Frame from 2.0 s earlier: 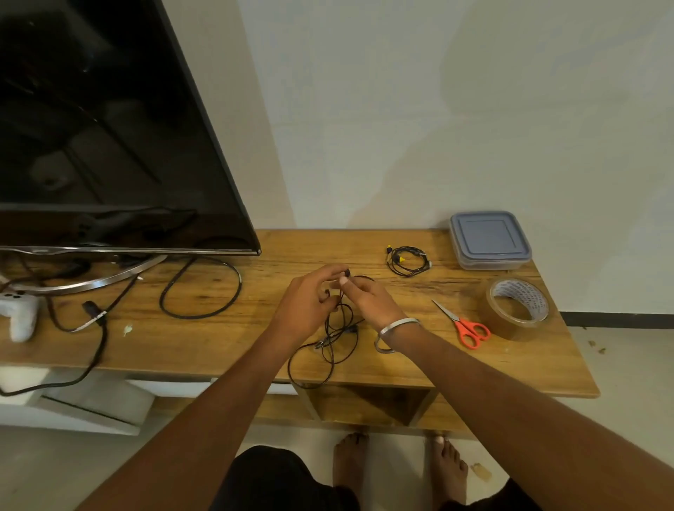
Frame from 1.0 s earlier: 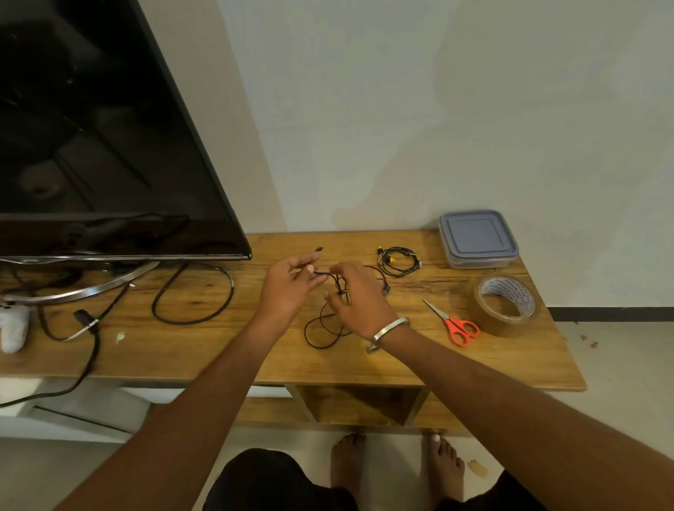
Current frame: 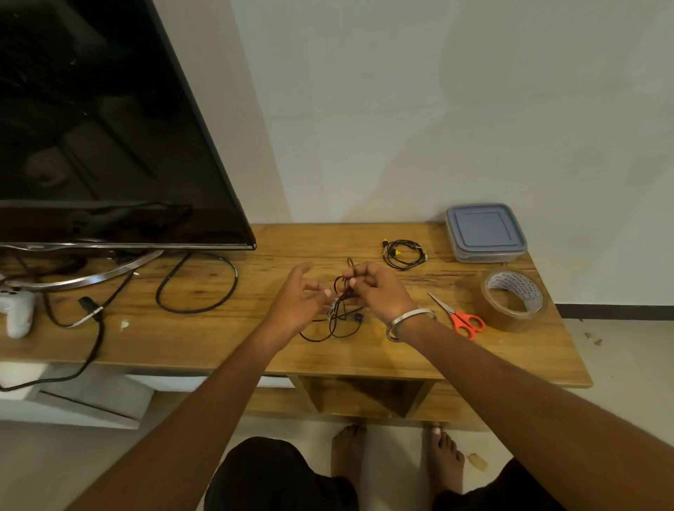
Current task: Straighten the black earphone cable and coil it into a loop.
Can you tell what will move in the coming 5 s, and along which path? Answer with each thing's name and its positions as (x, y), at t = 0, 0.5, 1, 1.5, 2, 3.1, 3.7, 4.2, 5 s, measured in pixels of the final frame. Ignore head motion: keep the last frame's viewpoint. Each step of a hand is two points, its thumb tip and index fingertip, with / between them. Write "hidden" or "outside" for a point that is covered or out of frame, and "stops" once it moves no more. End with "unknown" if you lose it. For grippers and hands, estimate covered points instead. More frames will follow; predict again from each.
black earphone cable: (339, 303) (341, 302) (340, 303) (340, 312) (342, 317) (347, 315) (343, 316) (346, 313) (355, 308)
left hand: (329, 291)/(310, 262) (338, 303)/(346, 269) (327, 298)/(344, 275) (335, 300)/(346, 275) (343, 296)/(343, 275) (343, 310)/(347, 281) (339, 305)/(338, 278) (334, 313)/(329, 269) (287, 289)/(286, 284)
right hand: (352, 280)/(345, 275) (347, 281)/(341, 279) (347, 287)/(347, 283) (345, 292)/(346, 289) (344, 304)/(349, 302) (345, 301)/(350, 302) (343, 309)/(342, 302) (363, 294)/(366, 294) (407, 291)/(406, 288)

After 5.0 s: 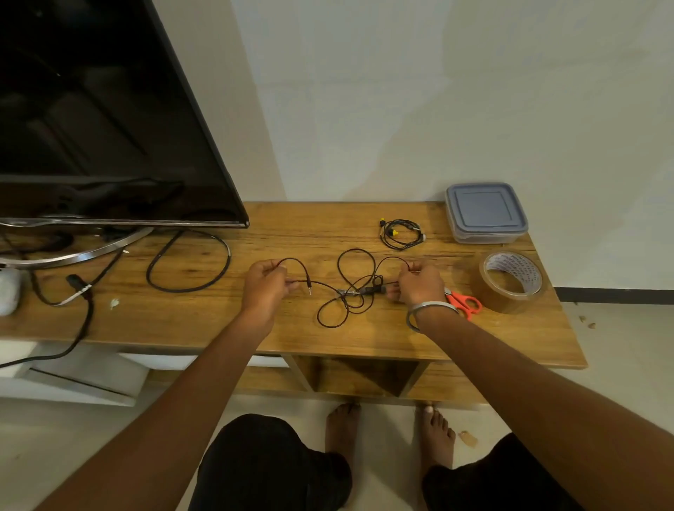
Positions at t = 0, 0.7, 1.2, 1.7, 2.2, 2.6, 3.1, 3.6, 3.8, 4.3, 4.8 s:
black earphone cable: (351, 289) (348, 289) (358, 274) (341, 275) (323, 285) (316, 287) (331, 276) (337, 279) (339, 279) (338, 272) (346, 274)
left hand: (281, 268)/(280, 263) (348, 314)/(341, 299) (305, 277)/(307, 278) (238, 265)/(239, 261) (224, 276)/(229, 269) (287, 249)/(291, 250) (286, 258)/(290, 251) (320, 265)/(333, 261) (318, 266)/(329, 270) (306, 252)/(316, 257) (323, 260)/(331, 266)
right hand: (403, 271)/(403, 268) (362, 287)/(354, 289) (396, 279)/(387, 269) (414, 276)/(414, 263) (419, 280)/(420, 262) (326, 272)/(327, 261) (347, 256)/(339, 256) (334, 259)/(335, 264) (345, 255)/(346, 260) (356, 268)/(351, 265) (369, 241)/(355, 244)

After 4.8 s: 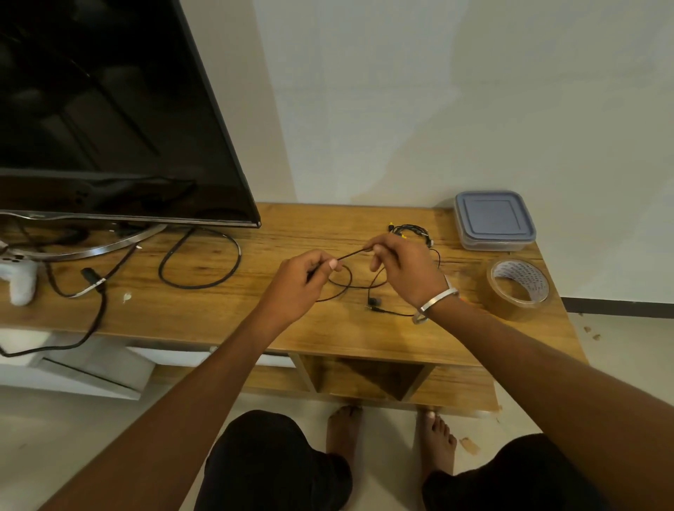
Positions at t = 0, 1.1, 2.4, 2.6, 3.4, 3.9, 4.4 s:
black earphone cable: (356, 276) (371, 275) (366, 281) (365, 285) (372, 286) (368, 291) (374, 289)
left hand: (334, 262)/(341, 267) (336, 262)/(340, 269) (347, 248)/(350, 254) (360, 252)/(363, 255) (338, 255)/(338, 263) (357, 256)/(358, 265) (345, 259)/(351, 268)
right hand: (379, 244)/(365, 247) (393, 236)/(389, 240) (378, 258)/(384, 223) (361, 251)/(393, 188) (405, 239)/(392, 238) (359, 269)/(353, 251) (392, 238)/(383, 242)

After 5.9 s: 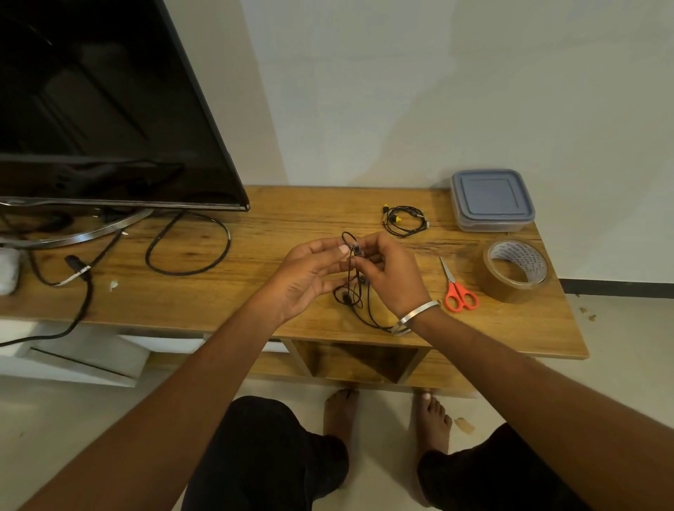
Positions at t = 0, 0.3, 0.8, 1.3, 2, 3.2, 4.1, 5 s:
black earphone cable: (355, 279) (355, 282) (354, 277) (355, 278) (354, 281) (357, 270) (358, 275) (368, 269)
left hand: (349, 252)/(355, 244) (348, 252)/(351, 252) (346, 246)/(343, 252) (340, 243)/(353, 259) (335, 253)/(344, 237) (295, 227)/(290, 192) (333, 243)/(346, 217) (326, 233)/(332, 248)
right hand: (352, 258)/(354, 247) (351, 258)/(358, 248) (352, 264)/(352, 259) (352, 259)/(354, 252) (355, 260)/(355, 257) (398, 288)/(397, 280) (364, 230)/(353, 226) (408, 239)/(397, 234)

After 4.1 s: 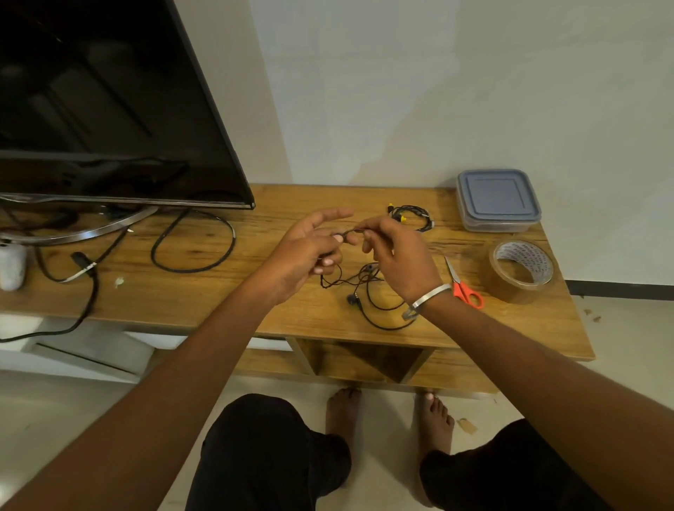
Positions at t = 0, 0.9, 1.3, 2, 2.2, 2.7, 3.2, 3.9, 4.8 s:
left hand: (338, 242)/(352, 215) (332, 232)/(338, 247) (361, 257)/(358, 253) (354, 241)/(357, 238) (351, 240)/(358, 240) (359, 236)/(356, 235) (353, 238)/(356, 237) (357, 238)/(363, 240) (349, 249)/(360, 254)
right hand: (370, 229)/(359, 225) (414, 239)/(403, 233) (401, 237)/(392, 231) (380, 229)/(373, 228) (371, 239)/(369, 237) (367, 242)/(369, 236) (374, 243)/(372, 236) (370, 256)/(370, 242) (363, 259)/(356, 252)

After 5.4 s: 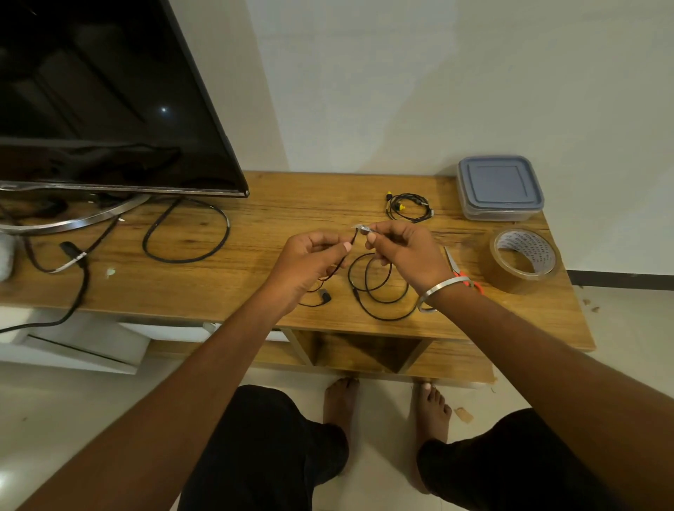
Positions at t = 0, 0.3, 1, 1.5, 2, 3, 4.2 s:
left hand: (349, 247)/(353, 239) (344, 231)/(347, 230) (350, 235)/(350, 231) (338, 237)/(342, 236) (336, 242)/(341, 229) (326, 203)/(337, 193) (305, 159)/(309, 181)
right hand: (370, 235)/(364, 231) (357, 247)/(374, 212) (355, 237)/(349, 238) (364, 244)/(364, 242) (370, 232)/(373, 230) (378, 216)/(379, 222) (380, 225)/(383, 229)

